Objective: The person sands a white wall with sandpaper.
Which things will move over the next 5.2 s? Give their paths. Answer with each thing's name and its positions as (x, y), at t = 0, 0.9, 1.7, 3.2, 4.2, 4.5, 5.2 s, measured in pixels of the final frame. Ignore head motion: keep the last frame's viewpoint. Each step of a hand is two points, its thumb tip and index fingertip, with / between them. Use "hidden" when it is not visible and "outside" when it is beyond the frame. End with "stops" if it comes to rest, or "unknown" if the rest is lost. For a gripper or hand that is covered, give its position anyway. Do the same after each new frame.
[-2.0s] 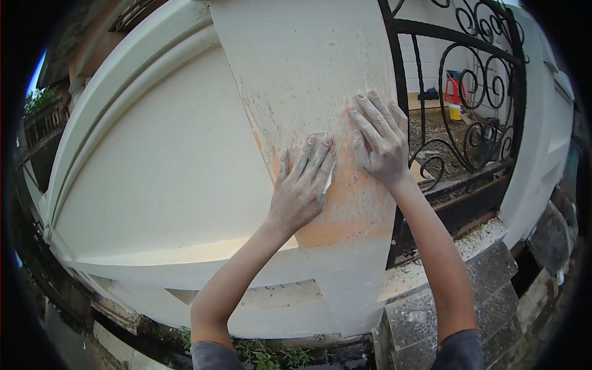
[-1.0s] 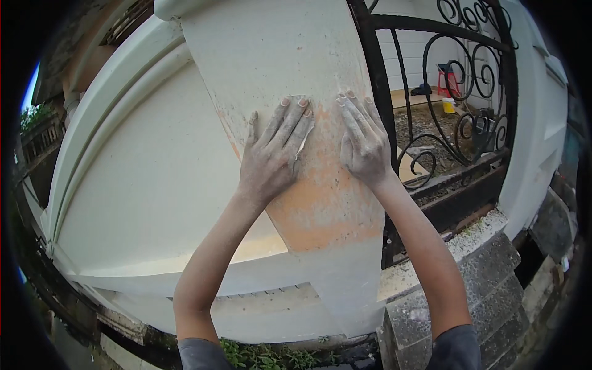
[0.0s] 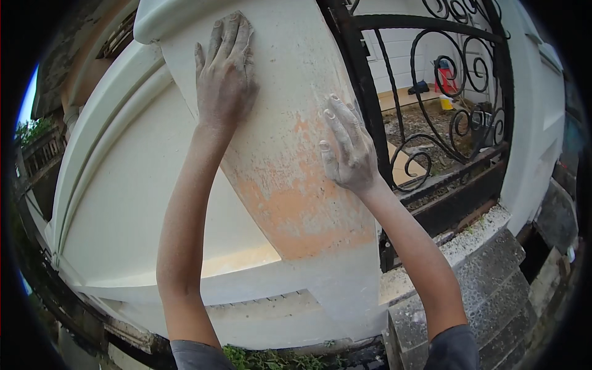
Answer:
dusty folded sandpaper: (238, 39) (277, 55) (268, 26) (312, 92) (286, 13) (291, 35) (330, 106)
left hand: (250, 60)/(250, 23) (289, 77)/(289, 40) (277, 52)/(280, 18) (310, 114)/(324, 83) (293, 40)/(303, 7) (285, 60)/(303, 27) (326, 123)/(343, 90)
right hand: (324, 141)/(320, 108) (321, 146)/(317, 114) (318, 152)/(320, 119) (310, 160)/(310, 134) (309, 167)/(312, 139) (304, 170)/(302, 146) (310, 164)/(307, 139)

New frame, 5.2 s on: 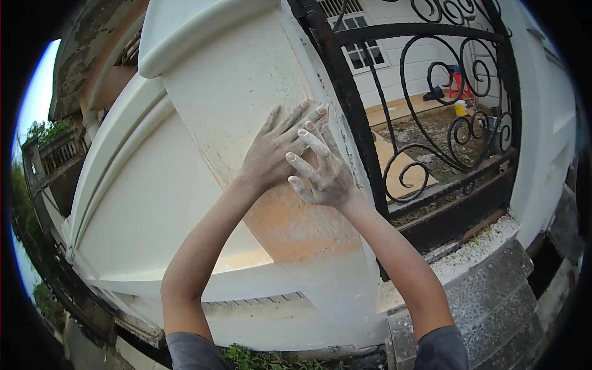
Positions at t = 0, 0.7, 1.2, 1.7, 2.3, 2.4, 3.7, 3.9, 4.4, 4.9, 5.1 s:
dusty folded sandpaper: (309, 123) (254, 60) (284, 102) (298, 137) (262, 62) (303, 98) (304, 100) (255, 40) (312, 83) (314, 108) (261, 41)
left hand: (306, 139)/(321, 108) (271, 94)/(277, 59) (274, 121)/(288, 88) (291, 155)/(311, 126) (276, 94)/(286, 65) (304, 122)/(319, 95) (293, 110)/(309, 82) (270, 63)/(275, 31) (298, 95)/(316, 66) (300, 115)/(317, 85) (270, 73)/(282, 39)
right hand: (290, 178)/(282, 156) (289, 177)/(278, 157) (291, 177)/(283, 156) (293, 176)/(285, 156) (290, 186)/(292, 156) (290, 190)/(290, 161) (313, 185)/(324, 157) (308, 185)/(318, 157) (311, 186)/(320, 160) (311, 188)/(319, 163) (308, 188)/(315, 163)

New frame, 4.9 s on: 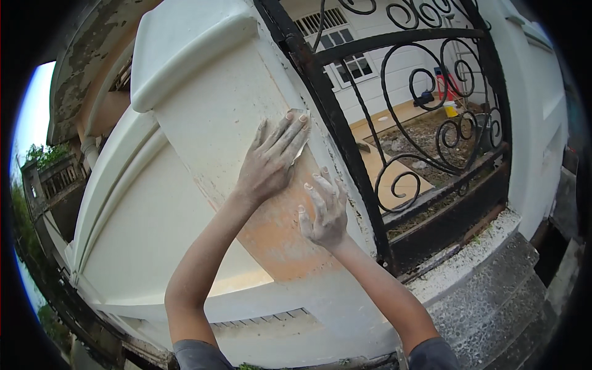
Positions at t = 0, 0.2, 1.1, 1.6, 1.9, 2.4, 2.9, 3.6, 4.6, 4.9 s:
dusty folded sandpaper: (295, 132) (239, 72) (321, 182) (292, 153) (295, 162) (273, 165) (235, 128) (285, 142) (305, 204) (230, 125)
left hand: (282, 140)/(295, 109) (250, 101)/(258, 67) (293, 183)/(313, 154) (274, 165)/(291, 137) (276, 170)/(288, 140) (263, 180)/(271, 148) (244, 149)/(243, 119) (291, 166)/(286, 137) (299, 211)/(298, 184) (254, 157)/(248, 126)
right hand: (300, 208)/(304, 184) (297, 209)/(300, 185) (309, 209)/(325, 182) (305, 209)/(320, 184) (307, 207)/(317, 183) (304, 210)/(308, 189) (298, 157)/(312, 128) (317, 163)/(327, 132) (317, 169)/(324, 139) (312, 172)/(317, 143)

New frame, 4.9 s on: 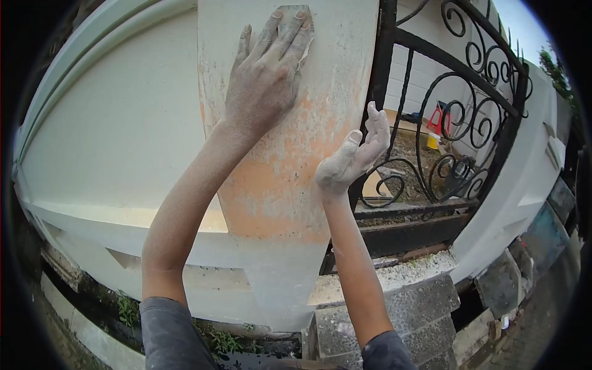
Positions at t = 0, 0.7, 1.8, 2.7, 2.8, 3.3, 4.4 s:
dusty folded sandpaper: (294, 33) (310, 110) (342, 94) (299, 140) (297, 144) (294, 177) (303, 176)
left hand: (296, 83)/(315, 47) (292, 134)/(319, 103) (317, 121)/(348, 96) (272, 144)/(302, 119) (269, 150)/(300, 127) (285, 198)/(306, 173) (304, 213)/(295, 181)
right hand: (359, 135)/(381, 111) (357, 138)/(381, 115) (364, 149)/(403, 128) (361, 141)/(397, 122) (362, 140)/(396, 121) (357, 132)/(377, 110) (320, 182)/(311, 175)

